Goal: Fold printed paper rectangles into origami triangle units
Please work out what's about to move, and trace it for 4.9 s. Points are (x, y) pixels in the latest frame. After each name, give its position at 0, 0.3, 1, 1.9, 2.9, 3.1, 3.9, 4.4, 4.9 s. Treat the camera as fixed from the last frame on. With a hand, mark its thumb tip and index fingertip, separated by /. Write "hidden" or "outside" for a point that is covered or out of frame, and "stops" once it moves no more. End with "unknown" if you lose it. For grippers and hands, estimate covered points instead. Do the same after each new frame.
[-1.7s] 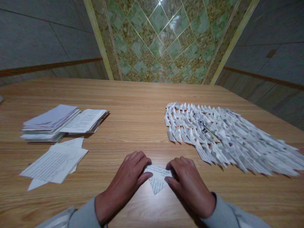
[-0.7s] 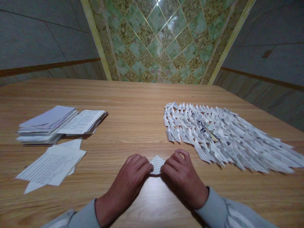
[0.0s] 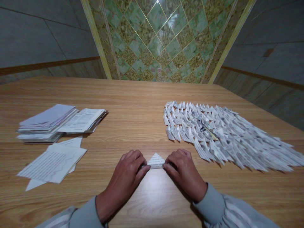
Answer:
folded printed paper piece: (156, 162) (156, 163) (158, 161) (156, 163) (157, 160) (158, 163) (156, 170) (155, 171) (155, 175)
left hand: (148, 165)/(145, 169) (147, 165)/(143, 169) (154, 170)/(160, 167) (144, 175)/(149, 171) (153, 165)/(154, 168) (153, 165)/(155, 168) (151, 165)/(152, 172) (147, 162)/(146, 169) (152, 167)/(154, 175)
right hand: (164, 165)/(166, 168) (164, 164)/(168, 166) (166, 162)/(168, 162) (165, 171)/(167, 175) (162, 170)/(164, 170) (159, 168)/(161, 167) (157, 169)/(158, 174) (163, 166)/(165, 176) (159, 176)/(157, 179)

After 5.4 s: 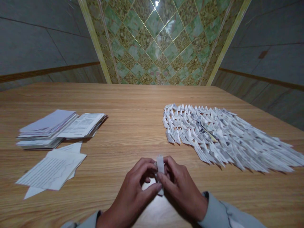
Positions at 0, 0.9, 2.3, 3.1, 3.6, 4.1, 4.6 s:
folded printed paper piece: (161, 172) (158, 172) (150, 185) (157, 180) (155, 180) (158, 180) (158, 181)
left hand: (160, 183)/(161, 176) (156, 178)/(155, 160) (147, 178)/(148, 182) (146, 172)/(152, 165) (154, 174)/(156, 181) (149, 175)/(158, 170) (153, 172)/(158, 177)
right hand: (159, 175)/(157, 171) (163, 174)/(160, 161) (163, 175)/(158, 170) (162, 167)/(163, 174) (160, 170)/(160, 177) (161, 168)/(161, 172) (161, 168)/(162, 174)

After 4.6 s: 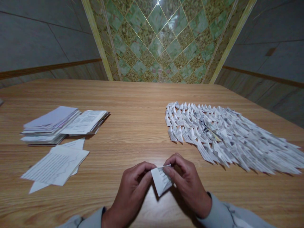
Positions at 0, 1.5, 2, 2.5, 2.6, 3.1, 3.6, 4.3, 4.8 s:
folded printed paper piece: (161, 180) (162, 189) (162, 188) (164, 177) stops
left hand: (156, 171)/(161, 176) (161, 176)/(160, 187) (161, 177)/(159, 186) (163, 191)/(160, 173) (163, 189)/(160, 179) (158, 179)/(159, 176) (158, 178)/(162, 182) (161, 176)/(160, 179) (159, 174)/(159, 180)
right hand: (164, 167)/(165, 173) (159, 174)/(163, 181) (159, 173)/(163, 181) (167, 163)/(169, 170) (167, 162)/(168, 170) (163, 169)/(162, 171) (162, 171)/(160, 170) (160, 173)/(161, 173) (163, 172)/(164, 177)

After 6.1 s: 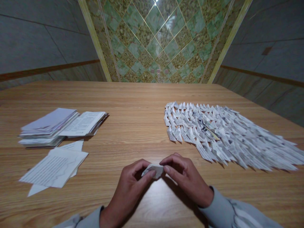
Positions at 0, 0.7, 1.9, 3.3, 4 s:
folded printed paper piece: (154, 170) (161, 179) (157, 183) (159, 171) (156, 173)
left hand: (157, 170)/(156, 177) (160, 175)/(161, 182) (157, 171)/(155, 181) (155, 166)/(152, 159) (151, 179)/(155, 177)
right hand: (162, 168)/(160, 169) (163, 169)/(165, 175) (159, 174)/(159, 172) (165, 163)/(165, 165) (160, 180)/(155, 175)

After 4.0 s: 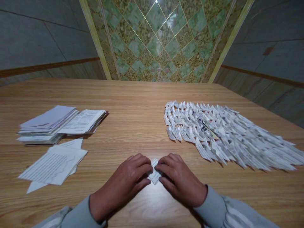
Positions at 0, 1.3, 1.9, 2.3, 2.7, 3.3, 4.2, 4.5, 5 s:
left hand: (151, 177)/(154, 176) (148, 168)/(147, 172) (148, 166)/(145, 169) (148, 166)/(144, 169) (151, 168)/(148, 168) (153, 170)/(150, 173) (153, 167)/(157, 159) (154, 172)/(156, 159) (155, 172)/(158, 163)
right hand: (159, 178)/(154, 173) (161, 169)/(164, 172) (164, 168)/(164, 171) (156, 171)/(155, 169) (157, 171)/(156, 171) (162, 170)/(161, 172) (161, 166)/(161, 169) (161, 167)/(161, 168) (156, 171)/(162, 174)

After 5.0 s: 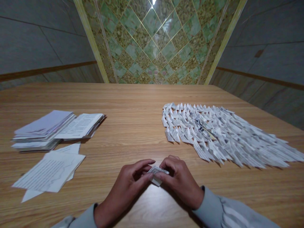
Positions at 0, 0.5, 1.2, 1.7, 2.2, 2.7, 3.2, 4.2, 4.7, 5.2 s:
folded printed paper piece: (157, 175) (156, 174) (159, 178) (159, 173) (158, 175) (155, 169) (158, 172) (157, 167) stops
left hand: (154, 174)/(157, 165) (153, 172)/(155, 174) (157, 176)/(157, 179) (154, 174)/(151, 182) (154, 176)/(154, 164) (156, 174)/(152, 171) (155, 176)/(153, 177) (152, 170)/(149, 174) (151, 170)/(149, 174) (155, 174)/(157, 172)
right hand: (155, 173)/(161, 176) (158, 172)/(162, 172) (154, 178)/(163, 185) (161, 169)/(167, 177) (159, 171)/(162, 177) (156, 174)/(161, 175) (159, 168)/(162, 173) (163, 167)/(161, 164) (161, 167)/(161, 167) (158, 167)/(160, 169)

